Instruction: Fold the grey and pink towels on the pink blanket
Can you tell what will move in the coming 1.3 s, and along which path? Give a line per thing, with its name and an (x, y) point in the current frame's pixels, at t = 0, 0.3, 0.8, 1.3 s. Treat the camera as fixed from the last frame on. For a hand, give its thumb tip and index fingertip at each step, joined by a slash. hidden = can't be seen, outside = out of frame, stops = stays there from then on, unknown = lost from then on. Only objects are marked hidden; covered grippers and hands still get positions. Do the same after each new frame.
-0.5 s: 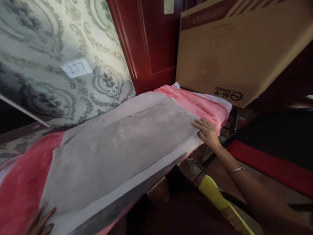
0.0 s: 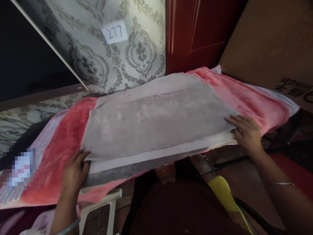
left hand: (86, 159)/(89, 153) (77, 164)/(84, 154) (79, 170)/(85, 160) (76, 174)/(85, 162)
right hand: (234, 127)/(225, 119) (243, 127)/(230, 119) (241, 134)/(232, 124) (245, 135)/(234, 125)

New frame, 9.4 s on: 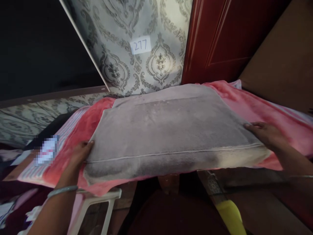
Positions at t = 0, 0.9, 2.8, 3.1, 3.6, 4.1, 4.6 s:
grey towel with white tag: (169, 127) (169, 129) (165, 128) (164, 128) (171, 126) (182, 121) (183, 122)
left hand: (93, 142)/(92, 148) (91, 147)/(89, 154) (88, 148)/(87, 149) (136, 140)/(138, 133) (195, 146)/(200, 140) (200, 141)/(202, 140) (198, 142)/(205, 143)

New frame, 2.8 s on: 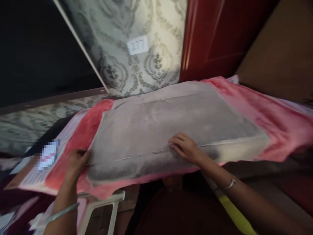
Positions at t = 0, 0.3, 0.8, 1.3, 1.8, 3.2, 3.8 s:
grey towel with white tag: (167, 125) (168, 123) (176, 121) (186, 115) (188, 115) (169, 124) (169, 124)
left hand: (91, 150)/(90, 151) (140, 139)/(141, 132) (199, 141)/(202, 135) (203, 136)/(205, 135) (201, 137)/(208, 138) unknown
right hand: (173, 144)/(169, 144) (225, 128)/(219, 128) (237, 132)/(230, 129) (247, 131)/(237, 128) (251, 132)/(241, 132) (203, 125)/(202, 116) (196, 117)/(195, 110)

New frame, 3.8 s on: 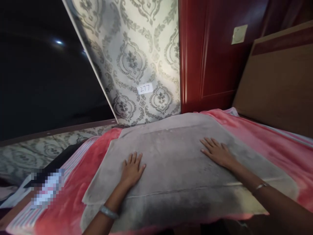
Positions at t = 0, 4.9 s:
grey towel with white tag: (172, 160) (167, 165)
left hand: (142, 163)/(140, 154) (94, 193)/(91, 199)

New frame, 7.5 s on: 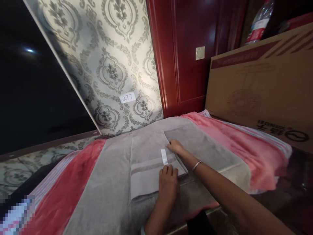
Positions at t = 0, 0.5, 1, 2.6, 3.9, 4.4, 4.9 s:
left hand: (172, 177)/(177, 172) (183, 177)/(185, 169) (155, 184)/(158, 175) (136, 156)/(134, 162) (140, 155)/(135, 161) (139, 169)/(138, 172) unknown
right hand: (166, 146)/(167, 146) (174, 145)/(172, 141) (175, 147)/(174, 142) (172, 149)/(170, 140) (173, 148)/(169, 141) stops

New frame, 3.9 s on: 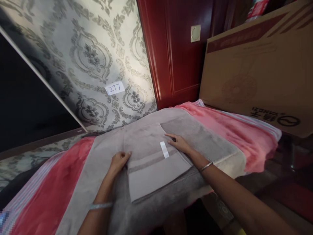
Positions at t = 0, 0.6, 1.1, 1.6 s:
left hand: (133, 153)/(128, 160) (132, 169)/(132, 171) unknown

